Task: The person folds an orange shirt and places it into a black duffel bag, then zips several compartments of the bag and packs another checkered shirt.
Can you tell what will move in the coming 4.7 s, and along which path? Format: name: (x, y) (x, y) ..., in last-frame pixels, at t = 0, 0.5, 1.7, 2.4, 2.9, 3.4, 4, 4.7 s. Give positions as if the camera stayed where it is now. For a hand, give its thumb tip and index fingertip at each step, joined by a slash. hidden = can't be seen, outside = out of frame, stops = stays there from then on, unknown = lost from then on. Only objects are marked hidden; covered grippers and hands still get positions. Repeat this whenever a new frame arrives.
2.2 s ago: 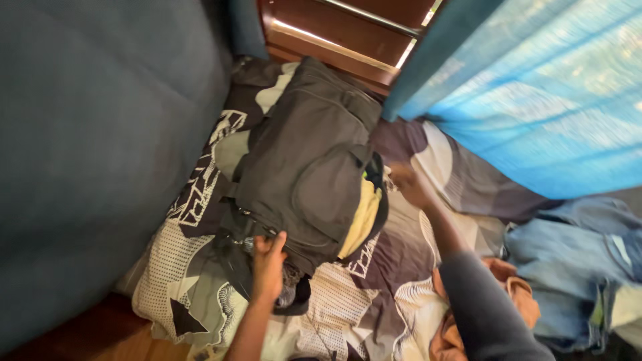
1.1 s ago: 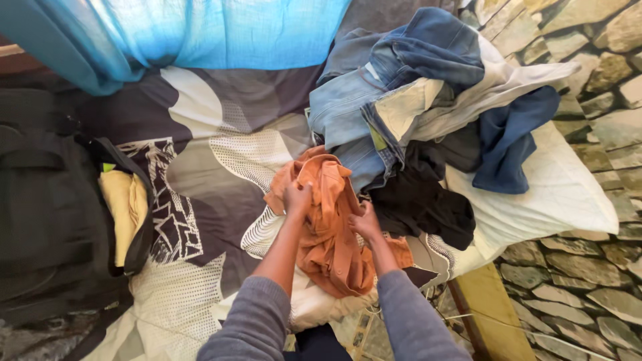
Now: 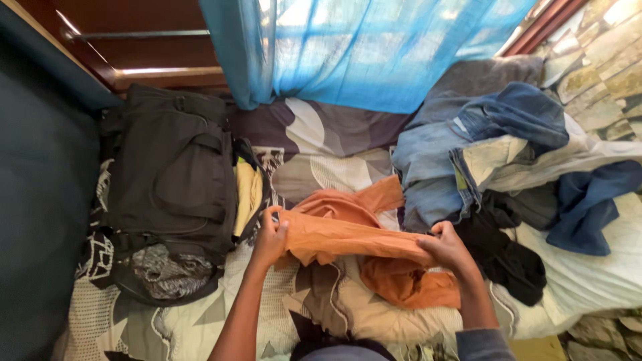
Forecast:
orange shirt: (361, 241) (354, 247) (408, 202) (345, 206) (342, 217) (347, 199) (346, 208) (337, 248)
left hand: (284, 221)/(279, 210) (299, 257)/(303, 240) (292, 145)/(286, 149) (273, 146)/(267, 149) (276, 175)/(275, 176) (254, 150)/(253, 149) (255, 160)/(246, 151) (335, 250)/(339, 237)
right hand: (420, 237)/(431, 230) (410, 292)/(404, 294) (487, 144)/(484, 146) (429, 146)/(435, 145) (430, 159)/(433, 149) (433, 132)/(430, 130) (427, 138)/(419, 144) (374, 263)/(365, 251)

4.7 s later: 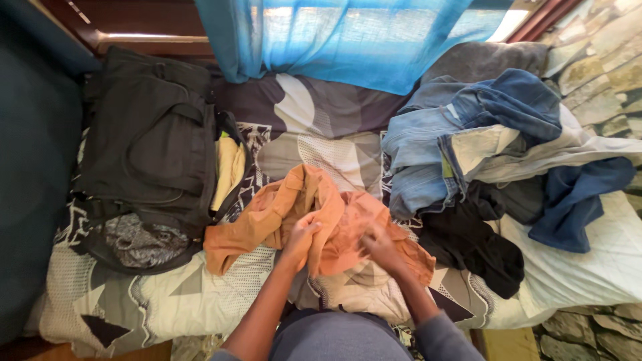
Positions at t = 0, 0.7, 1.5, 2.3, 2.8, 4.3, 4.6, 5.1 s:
orange shirt: (321, 223) (297, 194) (345, 204) (339, 219) (343, 220) (335, 180) (324, 167) (324, 216)
left hand: (320, 225)/(325, 213) (243, 143)/(263, 141) (279, 186)/(283, 188) (285, 198)/(283, 191) (309, 239)/(313, 230) (246, 108)/(241, 104) (208, 80)/(210, 88) (283, 149)/(289, 149)
right hand: (359, 242)/(350, 229) (373, 160)/(375, 162) (440, 123)/(434, 138) (384, 202)/(378, 196) (348, 173)/(350, 167) (440, 169)/(456, 163) (478, 122)/(487, 124) (404, 158)/(401, 165)

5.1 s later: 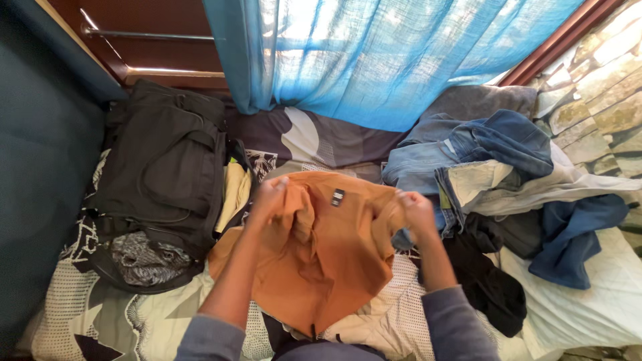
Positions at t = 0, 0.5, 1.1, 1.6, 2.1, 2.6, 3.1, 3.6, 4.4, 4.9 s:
orange shirt: (321, 246) (312, 271) (311, 246) (345, 100) (334, 180) (363, 102) (344, 199) (342, 216) (335, 224) (350, 208)
left hand: (285, 179)/(290, 180) (324, 240)/(323, 227) (300, 193)/(313, 182) (288, 42)/(293, 35) (307, 103)/(306, 111) (328, 18)/(326, 17) (304, 271)/(304, 267) (336, 294)/(342, 292) (410, 339)/(418, 341) (382, 224)/(377, 225)
right hand: (400, 192)/(397, 198) (342, 252)/(328, 240) (368, 211)/(368, 213) (423, 78)/(439, 54) (410, 113)/(420, 118) (483, 49)/(479, 63) (369, 289)/(371, 286) (358, 316)/(359, 318) (395, 241)/(393, 242) (384, 266)/(383, 265)

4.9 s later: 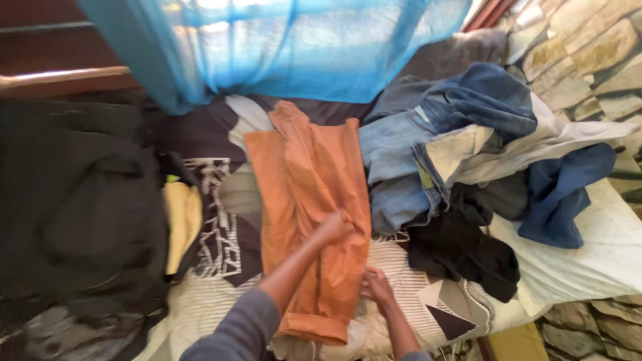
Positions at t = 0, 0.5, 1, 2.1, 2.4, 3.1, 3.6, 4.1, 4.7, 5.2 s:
orange shirt: (316, 216) (306, 190) (310, 200) (290, 206) (293, 222) (286, 227) (290, 263) (287, 242) (277, 173) (281, 179)
left hand: (354, 227)/(348, 228) (366, 175)/(345, 159) (335, 142)/(336, 143) (309, 168)/(297, 143) (270, 219)/(262, 207) (282, 309)/(283, 305) (278, 339)/(276, 329) (263, 307)/(272, 305) (281, 183)/(269, 170) (293, 197)/(285, 173)
right hand: (362, 272)/(362, 268) (350, 272)/(357, 261) (317, 297)/(325, 267) (286, 323)/(285, 304) (294, 334)/(294, 320) (310, 306)/(307, 302) (317, 348)/(320, 330) (338, 297)/(336, 295) (296, 175)/(300, 154) (292, 195)/(298, 173)

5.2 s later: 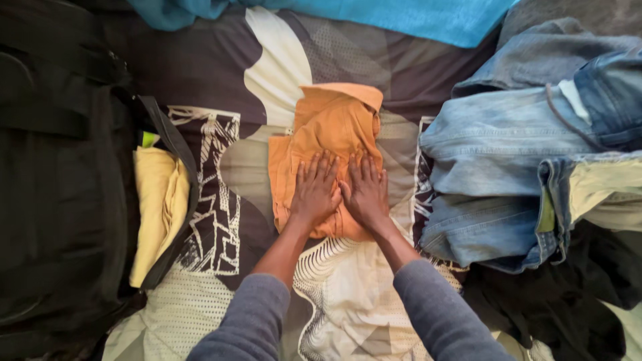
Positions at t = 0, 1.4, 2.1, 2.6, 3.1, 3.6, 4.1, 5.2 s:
orange shirt: (329, 160) (330, 245) (329, 252) (330, 265) (347, 220) (343, 223) (335, 215) (344, 216)
left hand: (341, 188)/(336, 154) (280, 294)/(285, 287) (284, 276)/(311, 261) (292, 290)/(302, 275) (313, 210)/(305, 204) (349, 229)/(348, 198) (351, 217)/(348, 186) (356, 203)/(346, 165)
right hand: (339, 183)/(354, 154) (364, 302)/(360, 300) (368, 277)/(354, 255) (370, 297)/(354, 278) (380, 235)/(382, 244) (376, 232)/(390, 204) (355, 227)/(365, 203) (383, 260)/(394, 251)

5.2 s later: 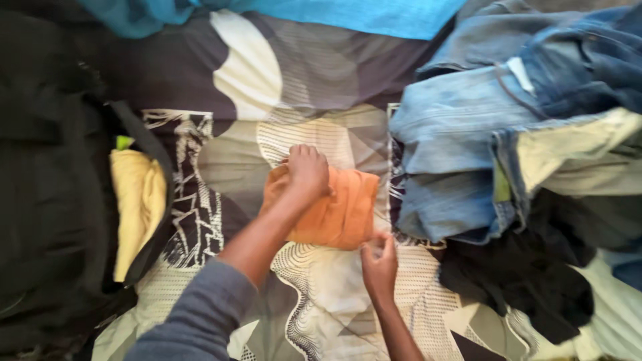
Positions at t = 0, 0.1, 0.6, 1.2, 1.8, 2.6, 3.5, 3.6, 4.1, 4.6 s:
orange shirt: (323, 206) (326, 207) (326, 209) (322, 203) (327, 255) (318, 271) (323, 238) (322, 235) (319, 245) (315, 247)
left hand: (334, 192)/(321, 155) (337, 194)/(333, 162) (332, 199)/(333, 181) (326, 188)/(327, 176) (290, 269)/(299, 251) (287, 298)/(314, 282) (302, 219)/(293, 227) (301, 215)/(289, 224) (300, 225)/(288, 223) (290, 226)/(290, 224)
right hand: (365, 246)/(375, 236) (353, 257)/(352, 255) (337, 238)/(329, 236) (330, 228)/(318, 229) (357, 271)/(365, 241) (339, 317)/(330, 292) (337, 223)/(337, 222) (339, 219)/(349, 220) (336, 238)/(343, 212) (324, 245)/(320, 218)

